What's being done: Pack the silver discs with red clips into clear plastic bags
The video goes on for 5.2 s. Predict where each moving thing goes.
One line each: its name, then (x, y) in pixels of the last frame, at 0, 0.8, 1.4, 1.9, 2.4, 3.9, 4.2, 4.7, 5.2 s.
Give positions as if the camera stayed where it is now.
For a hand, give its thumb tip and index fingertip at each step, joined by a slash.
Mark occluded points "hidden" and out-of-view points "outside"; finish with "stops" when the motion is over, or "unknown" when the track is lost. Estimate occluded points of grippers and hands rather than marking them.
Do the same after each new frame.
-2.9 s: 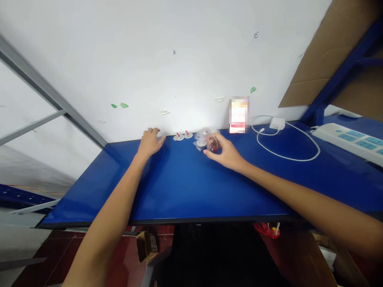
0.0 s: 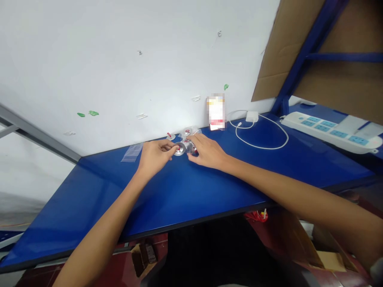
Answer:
clear plastic zip bag: (190, 147) (188, 151) (189, 154) (190, 158) (189, 157) (186, 155) (187, 154) (186, 154) (184, 157)
silver disc with red clip: (179, 149) (177, 153) (186, 152) (188, 157) (187, 158) (184, 156) (186, 154) (185, 154) (183, 157)
left hand: (178, 148)/(177, 151) (177, 149)/(177, 152) (186, 153)/(188, 152) (182, 150)/(189, 146) (184, 154)/(186, 155) (179, 147)/(182, 145) (182, 149)/(183, 148) (182, 148)/(183, 147) (181, 151)/(184, 148)
right hand: (189, 154)/(185, 141) (188, 160)/(180, 143) (187, 163)/(179, 148) (185, 147)/(178, 148) (187, 144)/(178, 145) (189, 143)/(185, 143) (189, 148)/(186, 143) (188, 149)/(184, 142) (189, 151)/(183, 149)

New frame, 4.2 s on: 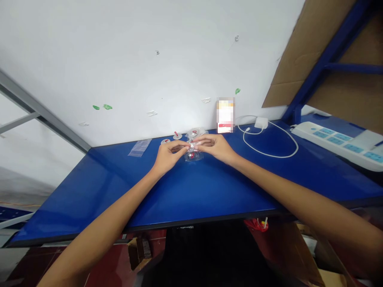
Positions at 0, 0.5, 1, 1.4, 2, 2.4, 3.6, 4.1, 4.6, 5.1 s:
clear plastic zip bag: (193, 153) (193, 153) (190, 156) (193, 155) (193, 156) (195, 159) (203, 142) (200, 144) (195, 143) (192, 143)
left hand: (189, 148)/(190, 147) (189, 147)/(190, 146) (188, 150)/(191, 148) (185, 152)/(191, 152) (192, 153)/(189, 149) (192, 152)/(191, 156) (200, 146)/(203, 142) (197, 148)/(202, 144) (165, 138)/(167, 139) (149, 142)/(144, 140)
right hand: (196, 148)/(193, 143) (195, 149)/(192, 142) (195, 151)/(190, 148) (199, 150)/(191, 146) (193, 152)/(192, 154) (195, 151)/(193, 154) (209, 133)/(207, 141) (207, 139)/(196, 136) (206, 139)/(199, 140) (206, 140)/(199, 143)

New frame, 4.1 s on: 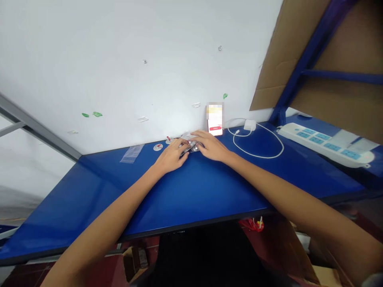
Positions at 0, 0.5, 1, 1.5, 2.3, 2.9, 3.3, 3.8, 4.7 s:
clear plastic zip bag: (191, 148) (186, 148) (183, 148) (183, 148) hidden hidden hidden hidden hidden
clear plastic zip bag: (132, 154) (132, 154) (132, 153) (144, 155) (178, 160) (182, 157) (183, 157) (184, 160) (187, 161)
left hand: (189, 152)/(193, 148) (158, 144)/(160, 144) (142, 148)/(137, 146) unknown
right hand: (198, 143)/(187, 140) (197, 144)/(190, 145) (196, 145)/(190, 148) (192, 149)/(184, 150) (190, 165)/(179, 146) (192, 162)/(184, 146) (190, 164)/(182, 145) (188, 167)/(178, 149) (188, 167)/(177, 149)

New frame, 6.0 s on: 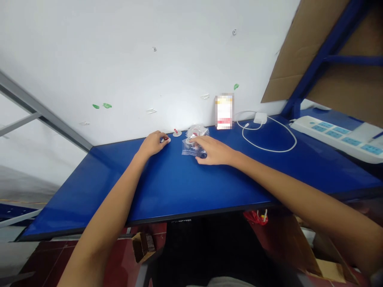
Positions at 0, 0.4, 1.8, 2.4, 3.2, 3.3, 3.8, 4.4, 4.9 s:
clear plastic zip bag: (193, 148) (193, 147) (197, 147) (194, 152) (191, 156) (191, 156) (192, 157) (196, 157) (198, 158)
silver disc with red clip: (166, 140) (171, 130) (193, 145) (201, 153) (197, 157) (198, 157) (197, 158) hidden hidden
silver disc with red clip: (177, 133) (177, 133) (177, 133) (178, 134) (175, 135) (175, 135) (169, 132) (180, 155) (186, 155)
left hand: (169, 141)/(169, 140) (171, 129)/(171, 130) (193, 144)/(189, 147) (178, 138)/(180, 140) (174, 137)/(176, 133) (174, 136)/(175, 132) (172, 130)/(170, 131) (182, 152)/(183, 149) (184, 152)/(187, 148)
right hand: (198, 159)/(189, 144) (197, 158)/(190, 143) (198, 155)/(190, 140) (197, 160)/(190, 143) (192, 167)/(186, 148) (191, 167)/(185, 148) (195, 159)/(184, 151) (198, 152)/(188, 155) (195, 152)/(192, 155)

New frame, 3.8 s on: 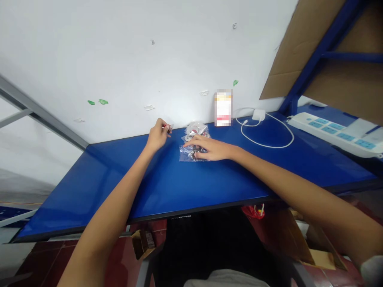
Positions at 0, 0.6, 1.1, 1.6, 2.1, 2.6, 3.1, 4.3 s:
clear plastic zip bag: (191, 154) (195, 154) (197, 154) (197, 154) (198, 156) (194, 147) (192, 145) (193, 143)
silver disc with red clip: (168, 128) (179, 151) (185, 152) (190, 151) (196, 155) (195, 150) (192, 147) (193, 143)
left hand: (171, 126)/(169, 128) (181, 149)/(182, 145) (183, 149)/(186, 145) (189, 150)/(188, 147) (190, 151)/(193, 150) (181, 133)/(182, 135) (191, 139)/(192, 138) (191, 139)/(189, 131)
right hand: (195, 155)/(184, 147) (197, 149)/(187, 152) (194, 149)/(191, 152) (193, 148)/(191, 150) (193, 148)/(192, 151) (195, 141)/(192, 143) (193, 138)/(193, 127) (194, 141)/(196, 140)

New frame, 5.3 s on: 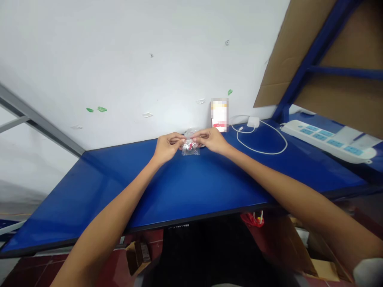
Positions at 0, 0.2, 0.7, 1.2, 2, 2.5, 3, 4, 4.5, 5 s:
clear plastic zip bag: (190, 147) (190, 147) (191, 149) (193, 150) (182, 143) (176, 147) (169, 154) (161, 155) hidden hidden
pile of bagged silver discs: (191, 133) (191, 133) (191, 133) (191, 133) (185, 136) (174, 142) (179, 144) (186, 145) (179, 143) (177, 144)
left hand: (188, 141)/(187, 140) (187, 140)/(185, 140) (188, 144)/(187, 143) (192, 150)/(192, 148) (182, 145)/(175, 134) (169, 146)/(159, 133) (167, 142)/(165, 134) (190, 152)/(190, 139) (175, 147)/(174, 143) (172, 144)/(173, 140)
right hand: (190, 141)/(189, 140) (191, 141)/(188, 138) (195, 144)/(190, 142) (197, 147)/(189, 148) (184, 139)/(184, 129) (177, 149)/(179, 136) (182, 153)/(182, 138) (188, 144)/(184, 139) (189, 146)/(181, 138) (184, 146)/(176, 141)

